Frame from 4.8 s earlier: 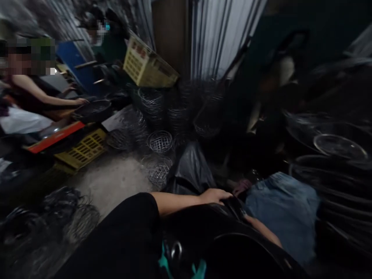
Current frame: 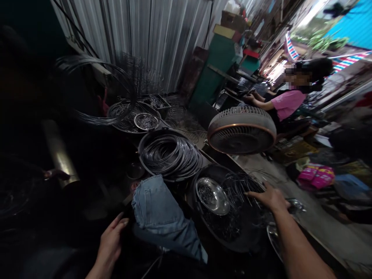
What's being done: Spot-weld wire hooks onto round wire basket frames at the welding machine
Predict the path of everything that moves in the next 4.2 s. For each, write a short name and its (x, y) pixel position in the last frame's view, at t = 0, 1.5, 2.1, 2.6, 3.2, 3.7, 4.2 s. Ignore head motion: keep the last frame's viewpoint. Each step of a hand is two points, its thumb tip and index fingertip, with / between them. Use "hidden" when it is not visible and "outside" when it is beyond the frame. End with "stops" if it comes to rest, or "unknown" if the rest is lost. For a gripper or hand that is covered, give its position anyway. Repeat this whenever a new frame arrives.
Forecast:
round wire basket frame: (16, 190) (121, 207) (117, 209) (118, 209) (115, 211) (104, 183) (110, 174)
left hand: (127, 222)/(123, 212) (69, 268)/(37, 242) outside/(42, 240) (57, 278)/(41, 248) (64, 272)/(43, 246) (19, 272)/outside (24, 239)/(15, 224)
right hand: (246, 189)/(264, 183) (98, 262)/(97, 236) (163, 209)/(168, 197) (151, 216)/(157, 201) (187, 198)/(191, 190) (127, 205)/(135, 177) unknown

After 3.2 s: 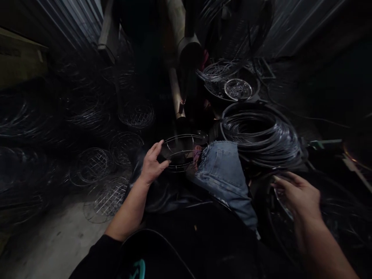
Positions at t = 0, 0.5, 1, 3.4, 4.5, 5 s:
round wire basket frame: (182, 153) (181, 130) (185, 124) (169, 107) (175, 110) (174, 107)
left hand: (170, 160)/(165, 140) (160, 144)/(148, 126) (160, 131)/(154, 124) (161, 117)/(156, 117) (154, 116)/(146, 117) (154, 108)/(145, 113)
right hand: (271, 175)/(279, 172) (216, 145)/(223, 129) unknown

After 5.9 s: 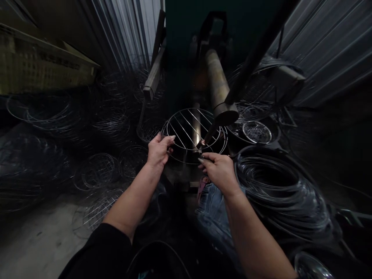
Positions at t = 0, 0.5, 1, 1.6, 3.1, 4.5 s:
left hand: (175, 135)/(167, 134) (176, 133)/(167, 130) (178, 131)/(167, 125) (177, 131)/(169, 127) (182, 133)/(172, 127) (182, 130)/(172, 124)
right hand: (200, 158)/(196, 157) (201, 154)/(201, 153) (203, 152)/(203, 151) (204, 150)/(202, 149) (202, 153)/(201, 151) (205, 154)/(204, 150)

